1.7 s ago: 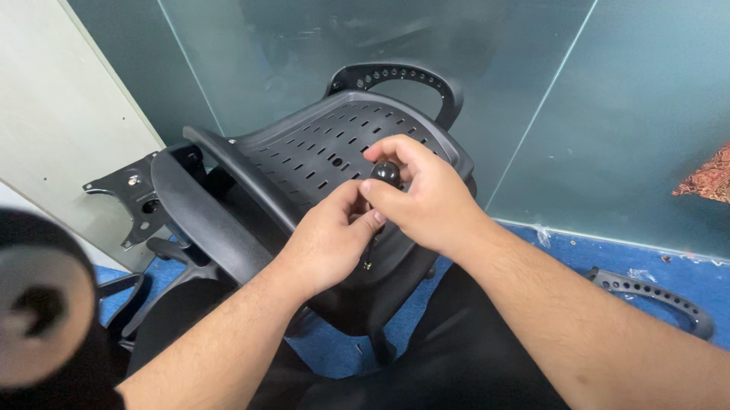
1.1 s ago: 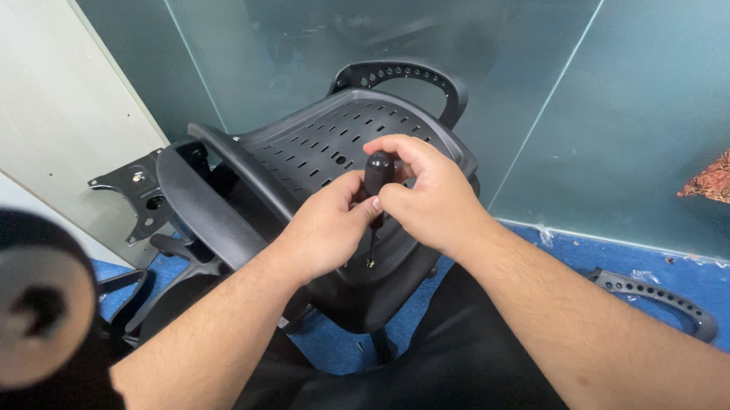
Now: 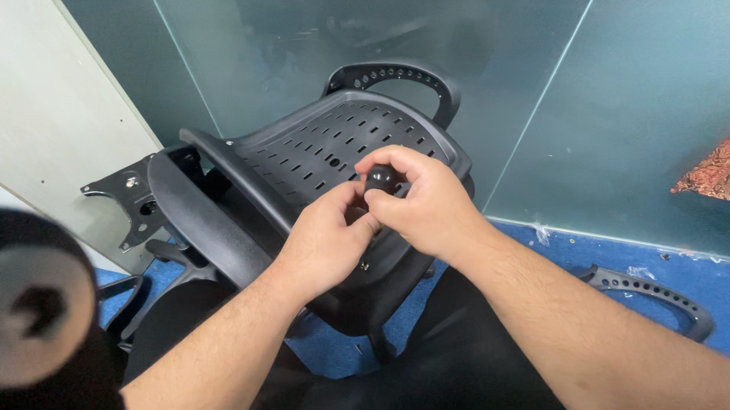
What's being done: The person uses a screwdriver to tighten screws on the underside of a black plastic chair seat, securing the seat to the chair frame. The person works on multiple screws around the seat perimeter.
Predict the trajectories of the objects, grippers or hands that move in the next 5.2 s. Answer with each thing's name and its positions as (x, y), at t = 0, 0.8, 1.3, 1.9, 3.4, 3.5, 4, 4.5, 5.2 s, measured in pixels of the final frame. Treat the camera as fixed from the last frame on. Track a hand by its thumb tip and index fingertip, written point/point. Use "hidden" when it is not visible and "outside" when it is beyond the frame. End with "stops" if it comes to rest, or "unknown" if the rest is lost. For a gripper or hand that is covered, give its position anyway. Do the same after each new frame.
right hand: (371, 195)/(361, 173) (360, 202)/(365, 175) (361, 204)/(376, 181) (377, 198)/(359, 161) (374, 198)/(358, 157) (375, 197)/(360, 165) (374, 194)/(363, 166) (373, 196)/(364, 168) (366, 203)/(383, 184)

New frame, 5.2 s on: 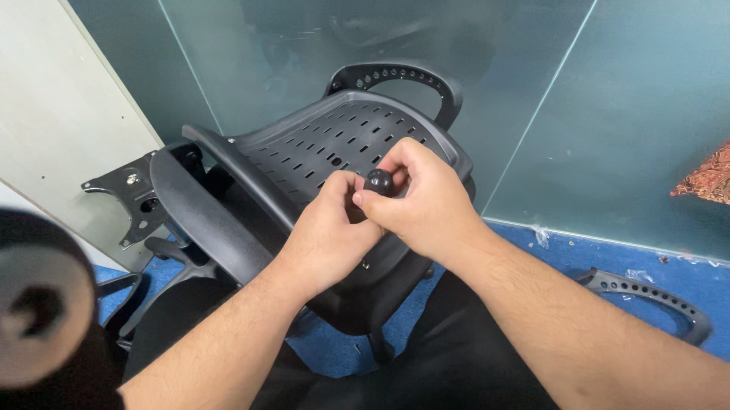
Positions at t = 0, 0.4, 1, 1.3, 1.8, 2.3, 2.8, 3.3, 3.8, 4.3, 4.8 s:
black-handled screwdriver: (378, 189) (375, 186) (378, 186) (373, 189) (372, 190) (374, 189) (377, 189) (388, 199) (400, 180) stops
left hand: (386, 216)/(369, 189) (382, 210)/(372, 191) (384, 213)/(372, 190) (382, 207)/(377, 189) (378, 210)/(371, 191) (381, 209)/(367, 188) (381, 208)/(368, 187) (380, 230)/(371, 193) (329, 279)/(335, 244) stops
right hand: (367, 202)/(384, 183) (372, 194)/(374, 171) (369, 197)/(384, 178) (381, 196)/(368, 166) (379, 199)/(363, 161) (379, 196)/(366, 164) (378, 196)/(367, 164) (368, 209)/(379, 191) (394, 148)/(411, 139) stops

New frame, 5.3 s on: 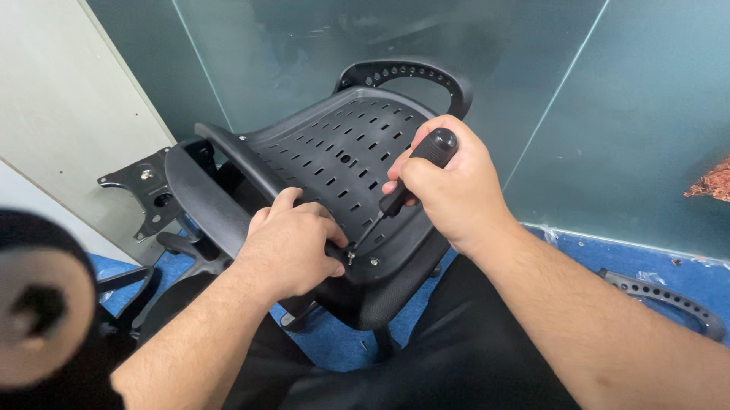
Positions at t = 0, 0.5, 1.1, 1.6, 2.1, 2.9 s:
black-handled screwdriver: (403, 190) (401, 182) (414, 173) (413, 179) (406, 181) (381, 177)
left hand: (338, 277)/(343, 244) (337, 276)/(344, 244) (337, 276)/(345, 243) (340, 275)/(346, 242) (340, 275)/(344, 243) (374, 190)/(382, 191)
right hand: (409, 161)/(412, 143) (397, 163)/(410, 136) (413, 140)/(439, 111) (411, 149)/(434, 122) (402, 153)/(427, 125) (380, 148)/(381, 107)

